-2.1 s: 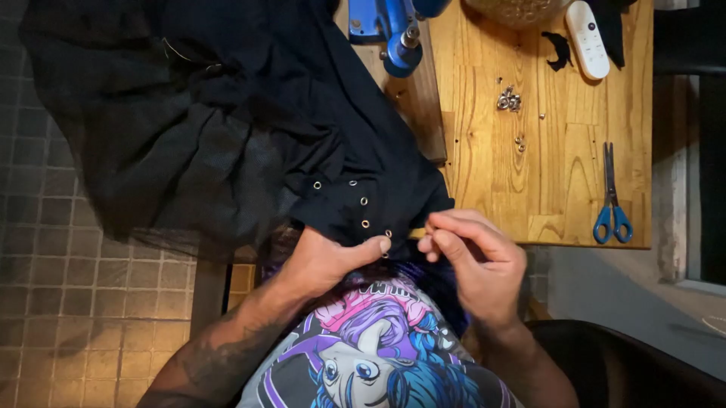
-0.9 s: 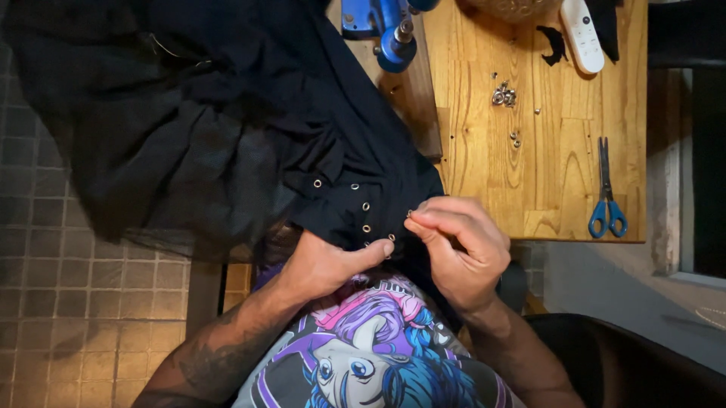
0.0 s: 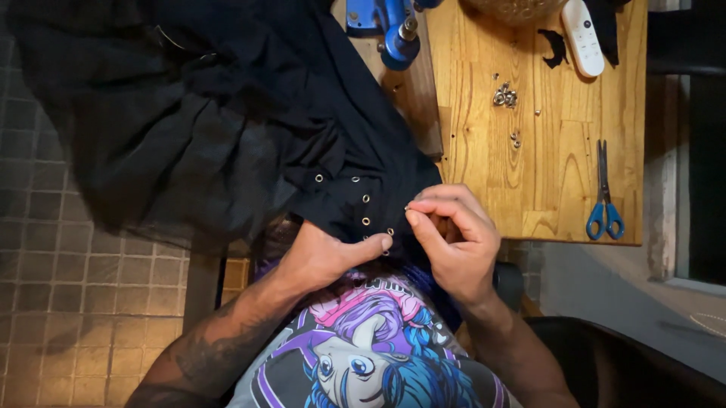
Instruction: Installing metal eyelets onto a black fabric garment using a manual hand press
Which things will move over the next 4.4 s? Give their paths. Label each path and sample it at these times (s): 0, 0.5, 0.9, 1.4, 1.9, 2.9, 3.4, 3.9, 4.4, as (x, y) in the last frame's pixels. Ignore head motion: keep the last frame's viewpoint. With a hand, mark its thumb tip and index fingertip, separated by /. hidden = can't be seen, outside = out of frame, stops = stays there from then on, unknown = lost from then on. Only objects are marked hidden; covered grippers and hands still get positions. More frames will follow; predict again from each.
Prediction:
left hand: (390, 235)/(385, 204) (386, 233)/(381, 202) (389, 237)/(383, 197) (389, 236)/(378, 192) (394, 236)/(377, 192) (347, 183)/(353, 178) (331, 261)/(287, 277) (381, 243)/(401, 231) (360, 172)/(375, 158)
right hand: (408, 208)/(413, 204) (403, 215)/(405, 212) (395, 242)/(396, 203) (423, 220)/(398, 201) (424, 215)/(405, 200) (438, 221)/(425, 206) (458, 205)/(443, 200) (459, 203)/(450, 198) (406, 198)/(411, 193)

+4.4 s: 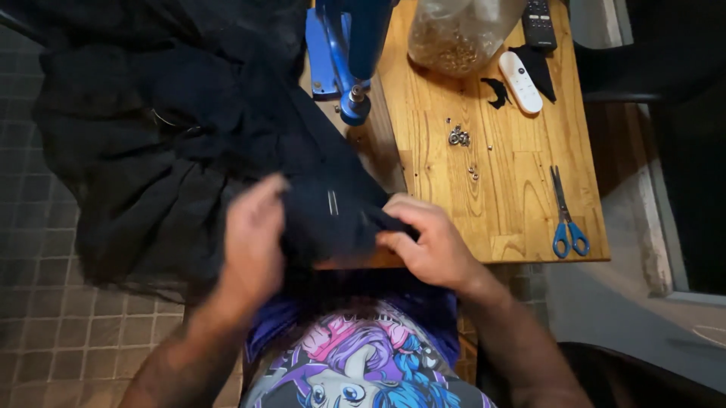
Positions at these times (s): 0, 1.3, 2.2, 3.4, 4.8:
black fabric garment: (227, 170) (215, 158) (209, 149) (198, 148) (198, 145)
left hand: (326, 212)/(340, 198) (359, 107)/(347, 106) (359, 100)/(353, 72) (358, 98)/(350, 84) (348, 102)/(351, 84)
right hand: (374, 231)/(377, 226) (367, 118)/(371, 109) (356, 92)/(365, 82) (358, 83)/(377, 77) (368, 96)/(375, 89)

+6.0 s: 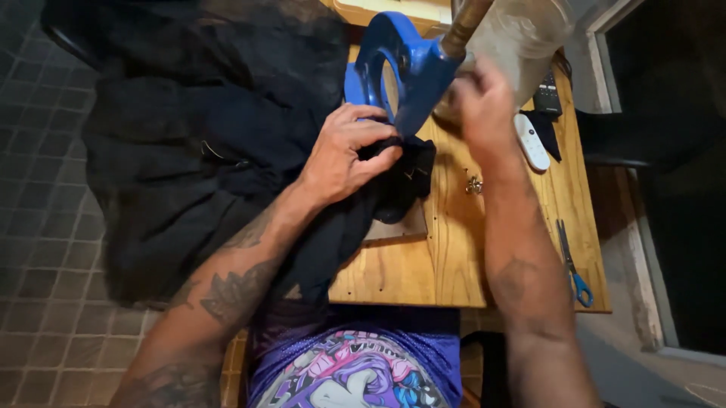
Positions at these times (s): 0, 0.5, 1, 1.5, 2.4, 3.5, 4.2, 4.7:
black fabric garment: (247, 179) (239, 179) (237, 174) (237, 177) (243, 176) (237, 182) (247, 184) (258, 194)
hand press lever with blue grip: hidden hidden outside (597, 120) (587, 126) outside outside hidden
left hand: (399, 149)/(396, 143) (396, 152)/(394, 142) (397, 151)/(395, 141) (396, 156)/(395, 139) (397, 158)/(395, 136) (395, 159)/(393, 132) (393, 175)/(379, 153) (395, 261)/(412, 253)

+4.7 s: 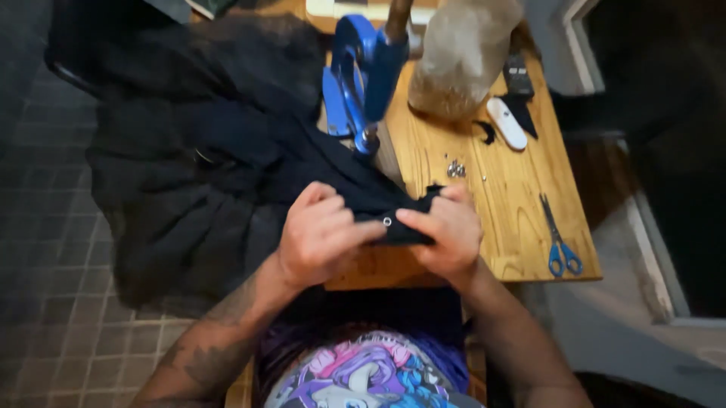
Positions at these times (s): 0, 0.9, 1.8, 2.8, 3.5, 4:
black fabric garment: (244, 184) (249, 201) (248, 196) (250, 197) (256, 200) (260, 203)
small metal eyelet: (387, 222) (366, 268) (371, 265) hidden hidden hidden
left hand: (372, 233)/(387, 224) (347, 288)/(358, 286) (365, 270)/(363, 271) (352, 298)/(346, 290) (341, 321)/(347, 320) (352, 337)/(360, 325)
right hand: (401, 223)/(397, 214) (392, 296)/(367, 265) (380, 246)/(378, 229) (370, 266)/(373, 253) (441, 274)/(442, 264) (479, 250)/(473, 261)

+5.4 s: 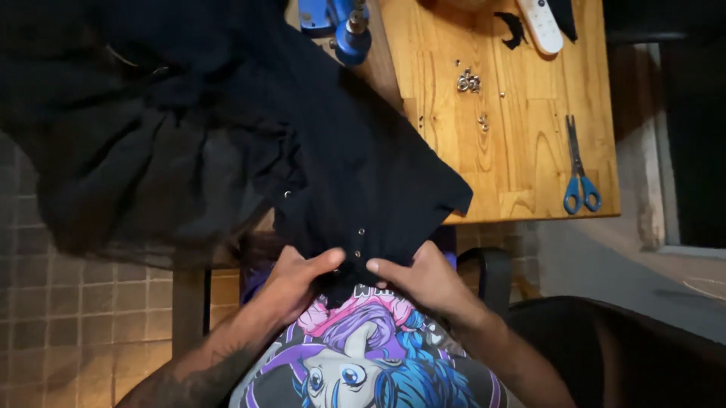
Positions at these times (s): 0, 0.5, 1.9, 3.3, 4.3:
black fabric garment: (227, 130) (218, 131) (208, 127) (205, 138) (208, 134)
small metal eyelet: hidden hidden (373, 192) (351, 210) (354, 205)
left hand: (354, 258)/(343, 236) (340, 245)/(327, 235) (352, 239)/(336, 196) (349, 231)/(338, 208) (328, 210)/(332, 207)
right hand: (370, 266)/(374, 264) (479, 130)/(473, 128) (373, 196)/(373, 183) (348, 211)/(356, 207) (356, 204)/(354, 203)

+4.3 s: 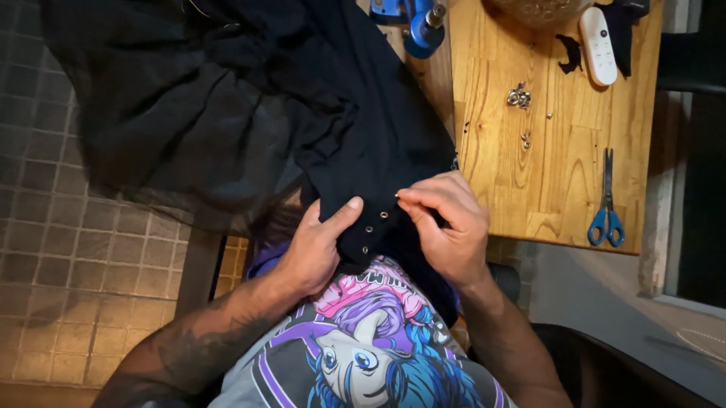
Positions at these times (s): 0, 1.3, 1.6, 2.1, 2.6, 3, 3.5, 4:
black fabric garment: (263, 100) (264, 106) (265, 101) (271, 99) (276, 100) (275, 107) (272, 113) (270, 112)
small metal eyelet: (397, 196) hidden hidden hidden hidden hidden (404, 225) (406, 222)
left hand: (364, 197)/(366, 195) (315, 206)/(351, 198) (310, 197)/(337, 181) (381, 221)/(370, 190) (407, 226)/(396, 203) (408, 226)/(389, 190) (402, 227)/(383, 193) (400, 224)/(384, 197)
right hand: (399, 195)/(398, 194) (426, 200)/(409, 196) (427, 190)/(415, 187) (425, 211)/(411, 203) (428, 233)/(410, 214) (417, 221)/(415, 219) (407, 226)/(410, 228) (408, 225)/(412, 222)

